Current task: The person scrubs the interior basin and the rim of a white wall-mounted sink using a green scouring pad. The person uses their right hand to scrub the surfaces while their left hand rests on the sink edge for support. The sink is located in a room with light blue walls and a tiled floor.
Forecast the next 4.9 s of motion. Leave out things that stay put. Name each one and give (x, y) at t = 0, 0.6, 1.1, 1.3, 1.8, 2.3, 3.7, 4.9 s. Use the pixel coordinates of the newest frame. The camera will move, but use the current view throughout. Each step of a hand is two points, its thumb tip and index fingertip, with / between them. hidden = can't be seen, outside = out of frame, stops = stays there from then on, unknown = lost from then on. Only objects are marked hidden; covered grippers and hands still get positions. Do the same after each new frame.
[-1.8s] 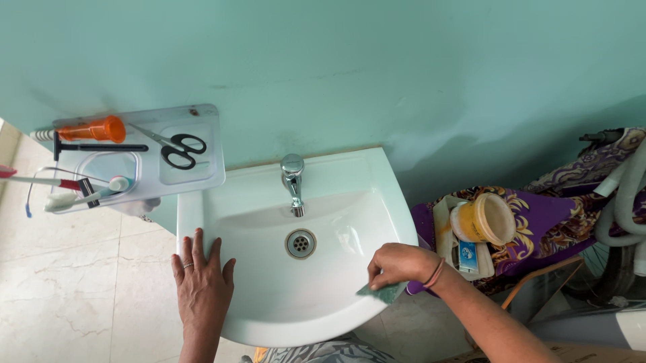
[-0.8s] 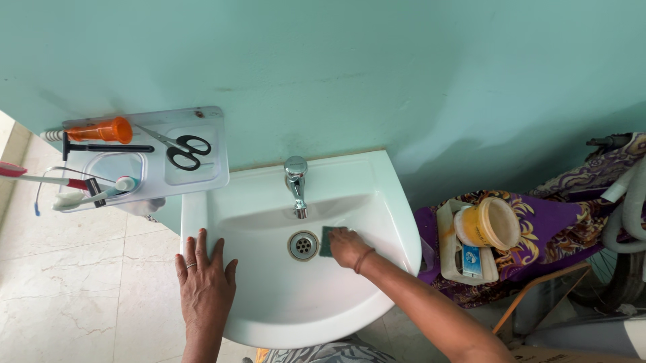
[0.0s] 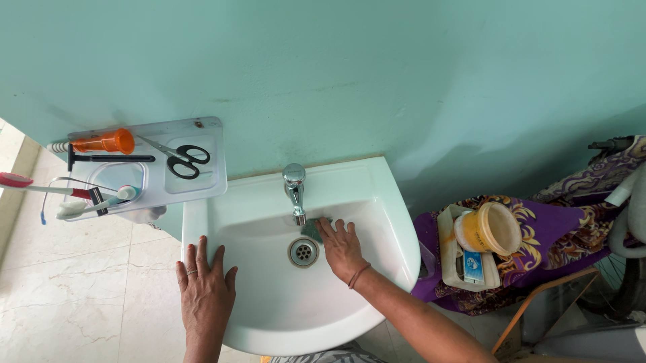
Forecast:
green scouring pad: (315, 229) (318, 234) (319, 227) (326, 224) (329, 214) (328, 208) (364, 177) (316, 216)
right hand: (336, 243)/(320, 220) (347, 222)/(331, 201) (322, 246)/(310, 236) (330, 238)/(316, 232) (329, 225)/(322, 220) (333, 214)/(326, 207) (369, 176)/(364, 166) (321, 217)/(315, 216)

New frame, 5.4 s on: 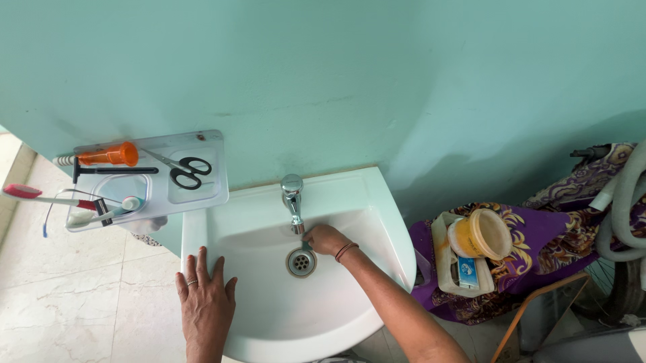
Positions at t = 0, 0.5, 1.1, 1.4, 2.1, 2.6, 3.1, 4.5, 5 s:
green scouring pad: (307, 242) (321, 251) (338, 263) (336, 280) (369, 270) (319, 295) (283, 257) (294, 281) (241, 307)
left hand: (232, 279)/(218, 260) (232, 278)/(218, 259) (232, 277)/(219, 258) (230, 276)/(219, 258) (232, 275)/(218, 257) (234, 274)/(218, 255) (234, 272)/(221, 255) (217, 268)/(210, 246) (216, 268)/(209, 245)
right hand: (311, 241)/(304, 240) (345, 227)/(345, 229) (332, 256)/(336, 259) (337, 283)/(337, 279) (377, 260)/(379, 263) (327, 300)/(318, 292) (293, 265)/(286, 252) (292, 273)/(283, 274) (250, 315)/(235, 309)

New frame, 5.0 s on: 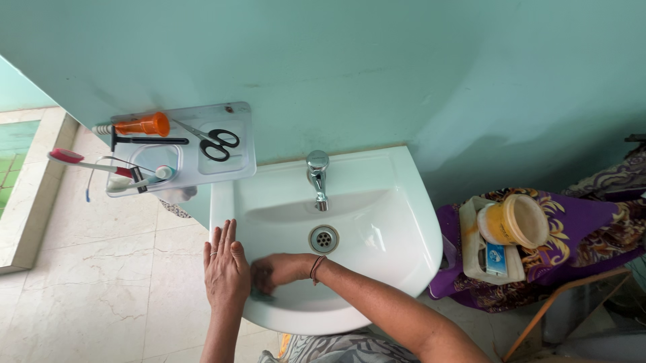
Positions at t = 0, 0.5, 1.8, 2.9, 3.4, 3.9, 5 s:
green scouring pad: (260, 282) (377, 276) (275, 318) (423, 251) (401, 193) (387, 162) (388, 159)
right hand: (269, 291)/(254, 285) (372, 269)/(374, 271) (280, 332)/(279, 322) (423, 258)/(422, 250) (401, 198)/(401, 192) (387, 165)/(388, 160) (393, 164)/(397, 159)

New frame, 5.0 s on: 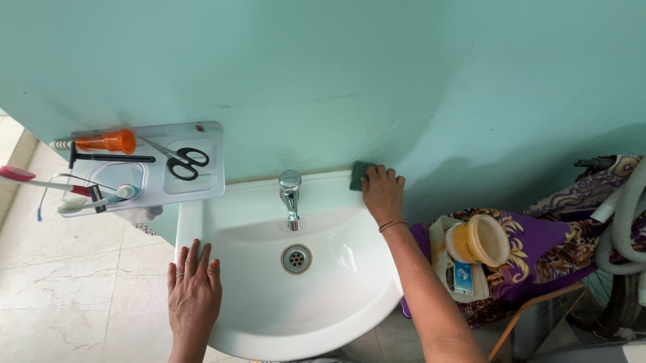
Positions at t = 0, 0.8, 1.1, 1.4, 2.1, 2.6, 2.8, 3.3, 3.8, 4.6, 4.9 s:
green scouring pad: (360, 175) (399, 275) (392, 281) (374, 306) (233, 339) (215, 332) (211, 316) (200, 277) (195, 252) hidden hidden
left hand: (215, 263)/(206, 247) (220, 261)/(212, 245) (218, 260)/(211, 244) (215, 260)/(208, 242) (206, 260)/(209, 241) (179, 269)/(191, 250) (223, 329)/(225, 307) (228, 308)/(201, 278) (222, 284)/(195, 254) (220, 232)/(195, 207) (234, 229)/(210, 203)
right hand: (365, 180)/(369, 175) (398, 284)/(408, 275) (396, 288)/(392, 273) (373, 311)/(369, 299) (231, 344)/(234, 333) (211, 327)/(217, 318) (221, 314)/(221, 308) (272, 275)/(269, 267) (305, 257)/(316, 231) (308, 250)/(323, 231) (309, 250)/(324, 232)

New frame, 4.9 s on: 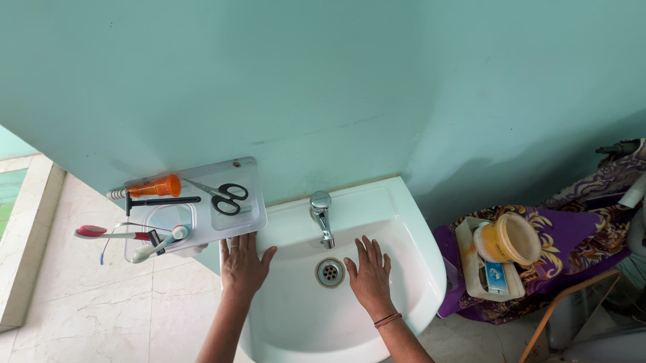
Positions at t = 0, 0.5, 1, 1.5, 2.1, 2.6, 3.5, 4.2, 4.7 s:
green scouring pad: hidden (279, 218) (296, 219) (303, 227) (287, 221) (265, 225) (267, 227) (238, 290) (238, 310)
left hand: (275, 248)/(249, 225) (308, 247)/(283, 219) (324, 250)/(303, 221) (328, 256)/(312, 226) (313, 243)/(295, 215) (279, 231)/(259, 216) (284, 237)/(262, 220) (260, 313)/(241, 287) (253, 338)/(243, 305)

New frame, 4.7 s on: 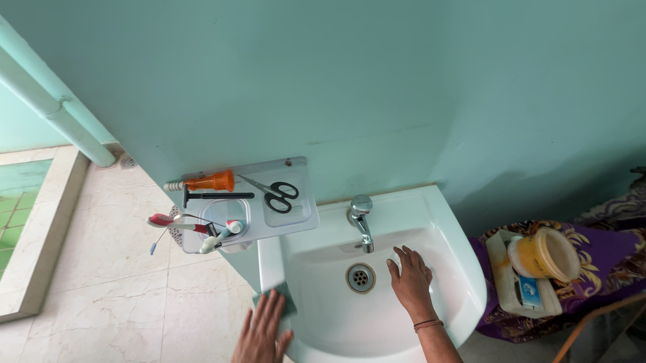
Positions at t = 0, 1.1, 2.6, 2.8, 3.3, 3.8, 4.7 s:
green scouring pad: (275, 300) (278, 315) (334, 223) (350, 225) (398, 231) (395, 209) (433, 189)
left hand: (289, 329)/(279, 297) (294, 349)/(285, 313) (360, 249)/(342, 219) (376, 252)/(358, 222) (422, 252)/(400, 228) (420, 221)/(397, 203) (453, 206)/(440, 187)
right hand: (390, 263)/(396, 250) (394, 256)/(401, 240) (432, 249)/(432, 231) (435, 249)/(435, 231) (442, 248)/(441, 231) (457, 249)/(454, 231) (472, 245)/(463, 236)

